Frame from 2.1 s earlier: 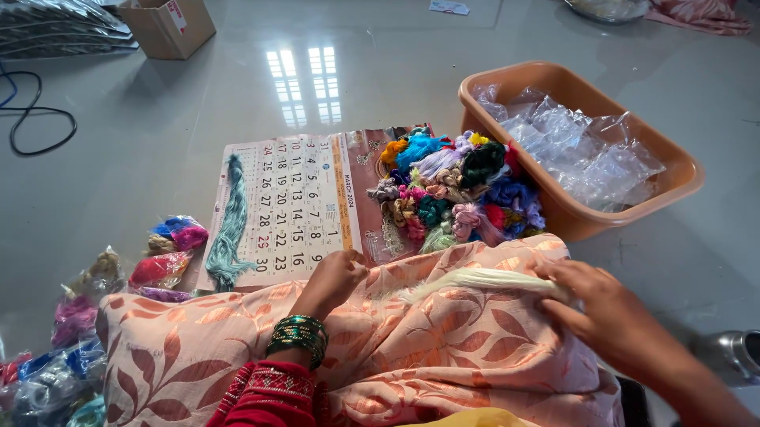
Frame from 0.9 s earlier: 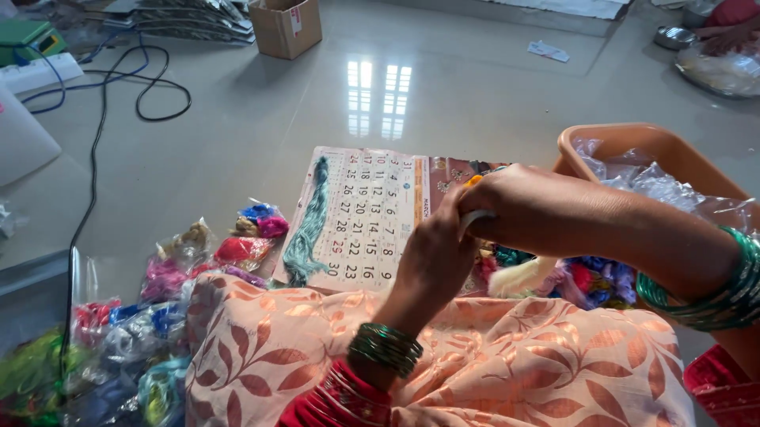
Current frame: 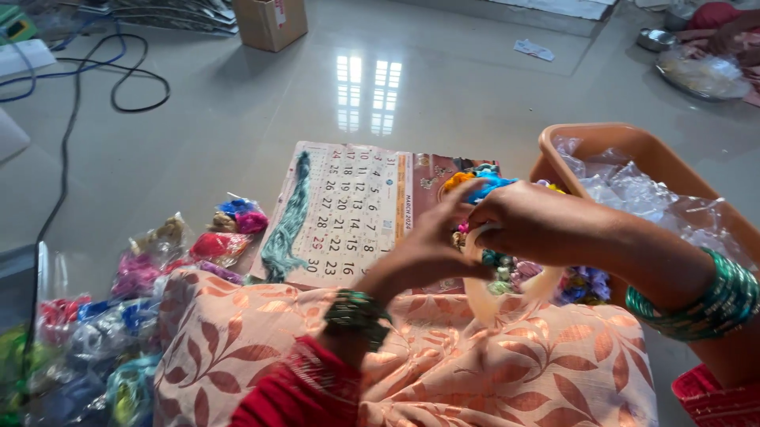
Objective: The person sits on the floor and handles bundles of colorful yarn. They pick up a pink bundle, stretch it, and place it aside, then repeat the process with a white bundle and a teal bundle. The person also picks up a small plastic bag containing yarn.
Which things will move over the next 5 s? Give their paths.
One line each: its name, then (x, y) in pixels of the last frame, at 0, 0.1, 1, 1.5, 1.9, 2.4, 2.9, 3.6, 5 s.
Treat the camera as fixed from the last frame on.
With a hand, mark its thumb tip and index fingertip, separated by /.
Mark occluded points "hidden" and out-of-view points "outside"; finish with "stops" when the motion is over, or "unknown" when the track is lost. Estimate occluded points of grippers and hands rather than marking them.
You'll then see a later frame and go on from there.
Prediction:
cream-white yarn bundle: (475, 241) (518, 288) (482, 229) (480, 228) (455, 242) (408, 253) (384, 246) (388, 230) (395, 250)
left hand: (488, 280)/(483, 184) (502, 244)/(501, 219) (403, 329)/(401, 287) (448, 272)/(456, 285) (366, 263)/(370, 283) (383, 236)/(409, 256) (380, 218)/(404, 237) (390, 233)/(392, 238) (385, 242)/(391, 242)
right hand: (484, 241)/(486, 243) (476, 246)/(475, 247) (489, 227)/(476, 211) (504, 222)/(491, 207) (508, 242)/(500, 227) (440, 230)/(418, 208) (400, 249)/(391, 243) (408, 228)/(408, 219) (404, 245)/(389, 256)

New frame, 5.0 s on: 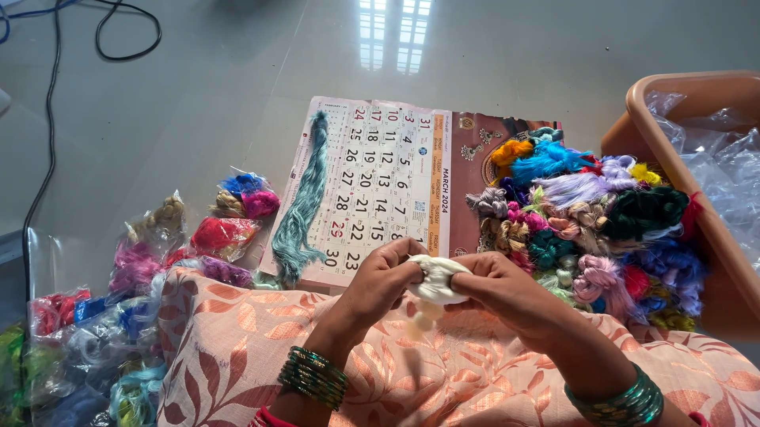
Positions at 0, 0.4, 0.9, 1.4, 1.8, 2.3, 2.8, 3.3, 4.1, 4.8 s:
cream-white yarn bundle: (436, 279) (438, 282) (437, 279) (435, 271) (429, 302) (457, 263) (466, 240) (490, 245) (449, 300) (442, 284)
left hand: (423, 269)/(430, 268) (430, 295)/(434, 272) (428, 289)/(430, 268) (425, 277)/(430, 267) (417, 293)/(426, 302) (440, 307)/(453, 281) (436, 288)/(440, 277) (437, 295)/(428, 273) (418, 253)/(425, 282) (406, 263)/(406, 288)
right hand: (448, 274)/(427, 282) (450, 273)/(430, 281) (458, 278)/(432, 280) (451, 259)/(434, 257) (425, 302)/(402, 272) (481, 240)/(455, 248) (517, 220)/(479, 228) (548, 200)/(522, 210) (453, 325)/(430, 300) (455, 259)/(446, 258)

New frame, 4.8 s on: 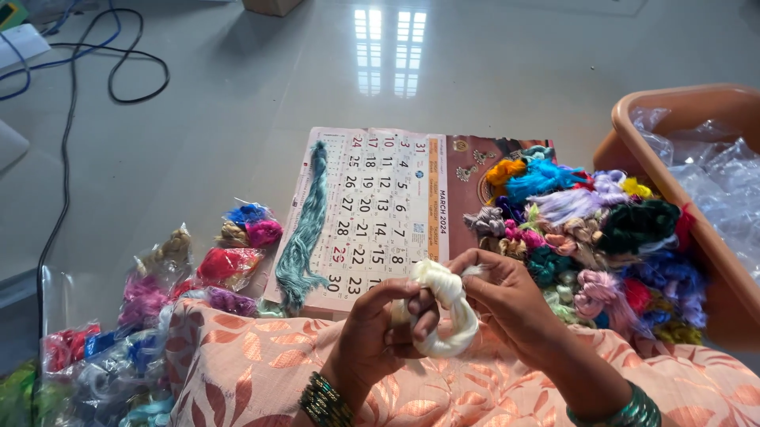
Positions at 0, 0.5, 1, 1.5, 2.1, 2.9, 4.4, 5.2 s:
cream-white yarn bundle: (445, 302) (435, 280) (451, 288) (431, 274) (453, 252) (458, 289) (440, 263) (466, 195)
left hand: (408, 283)/(409, 308) (431, 293)/(439, 288) (428, 280)/(440, 295) (405, 264)/(417, 268) (403, 265)/(410, 273) (427, 287)/(429, 270) (420, 289)/(414, 275) (415, 281)/(418, 269)
right hand: (457, 277)/(449, 276) (454, 291)/(448, 291) (466, 267)/(455, 270) (425, 317)/(431, 276) (485, 248)/(467, 243) (472, 248)/(445, 263) (429, 300)/(426, 278) (308, 231)/(308, 200)

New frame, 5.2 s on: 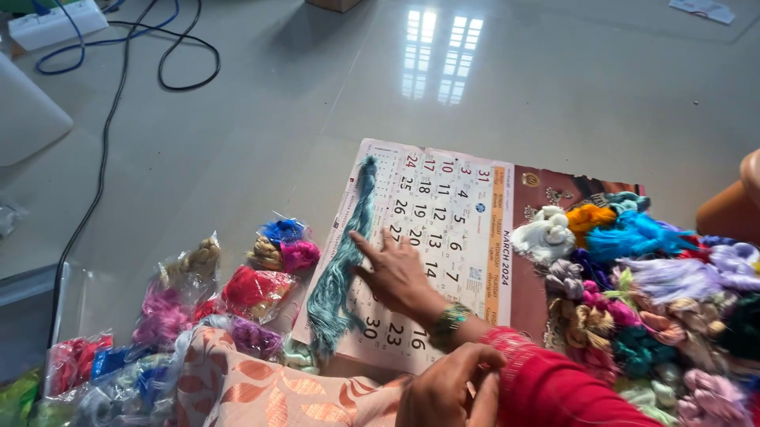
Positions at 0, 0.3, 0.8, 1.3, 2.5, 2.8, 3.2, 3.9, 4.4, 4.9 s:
teal yarn bundle: (344, 255) (350, 267) (436, 330) (437, 332) (578, 379) outside outside outside (622, 352) outside
left hand: (491, 376)/(494, 359) (481, 372)/(484, 350) outside outside (457, 406)/(456, 402) (446, 408)/(444, 408) (443, 408)/(440, 402) (501, 377)/(487, 330) (518, 367)/(513, 353) outside/(533, 301)
right hand: (348, 269)/(349, 230) (349, 284)/(358, 259) (462, 307)/(463, 295) (481, 287)/(479, 276) (649, 332)/(620, 292) (735, 402)/(696, 347) (734, 363)/(693, 324) outside outside outside

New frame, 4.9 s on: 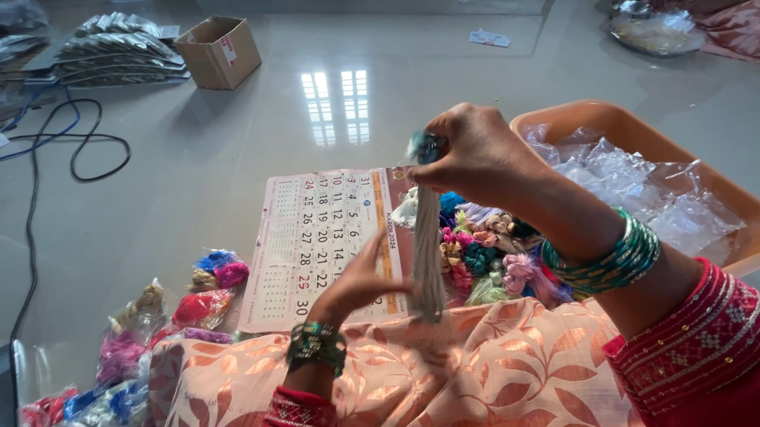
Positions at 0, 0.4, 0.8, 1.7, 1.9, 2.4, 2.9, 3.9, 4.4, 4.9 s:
teal yarn bundle: (426, 231) (426, 213) (437, 230) (444, 249) (431, 229) (441, 246) (437, 258) (371, 295) (372, 287) (365, 277)
left hand: (417, 293)/(382, 225) (402, 274)/(394, 267) (434, 273)/(389, 217) (453, 275)/(421, 218) (436, 231)/(431, 228) (416, 324)/(392, 269) (405, 293)/(413, 308) (355, 259)/(383, 287) (363, 264)/(371, 282) (368, 266)/(374, 281)
right hand: (413, 175)/(422, 167) (442, 151)/(453, 144) (431, 177)/(440, 168) (432, 204)/(437, 200) (433, 200)/(444, 199) (436, 198)/(443, 197) (490, 227)/(485, 220) (398, 276)/(396, 274) (399, 272)/(387, 275) (387, 278)/(388, 259)

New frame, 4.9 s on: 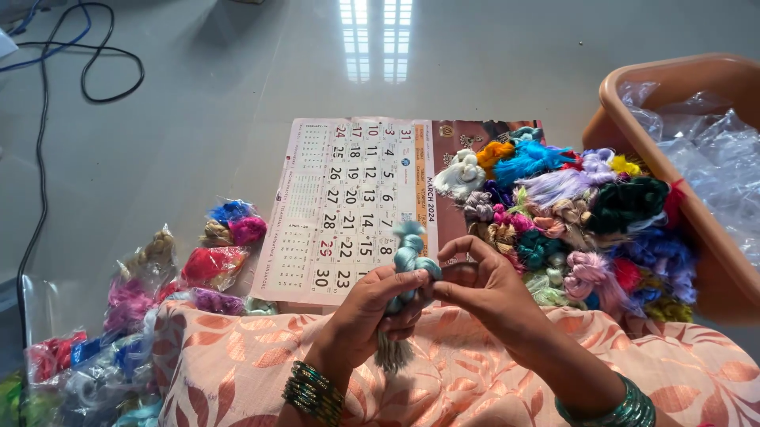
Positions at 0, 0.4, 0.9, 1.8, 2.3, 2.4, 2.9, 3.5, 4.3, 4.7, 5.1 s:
teal yarn bundle: (407, 275) (411, 277) (413, 277) (431, 292) (433, 269) (434, 269) (433, 268) (431, 273) (428, 282) (437, 277) (432, 261)
left hand: (417, 271)/(422, 290) (421, 279)/(421, 289) (418, 276)/(416, 291) (426, 295)/(415, 278) (434, 275)/(421, 262) (436, 272)/(427, 271) (425, 275)/(423, 274) (419, 281)/(430, 276) (411, 288)/(427, 284) (425, 291)/(437, 291) (440, 283)/(433, 265)
right hand: (437, 286)/(439, 260) (441, 276)/(445, 260) (437, 281)/(437, 260) (447, 289)/(434, 277) (452, 261)/(438, 269) (454, 259)/(440, 268) (451, 264)/(442, 260) (454, 263)/(443, 260) (452, 274)/(438, 271) (447, 265)/(431, 257) (447, 267)/(439, 251)

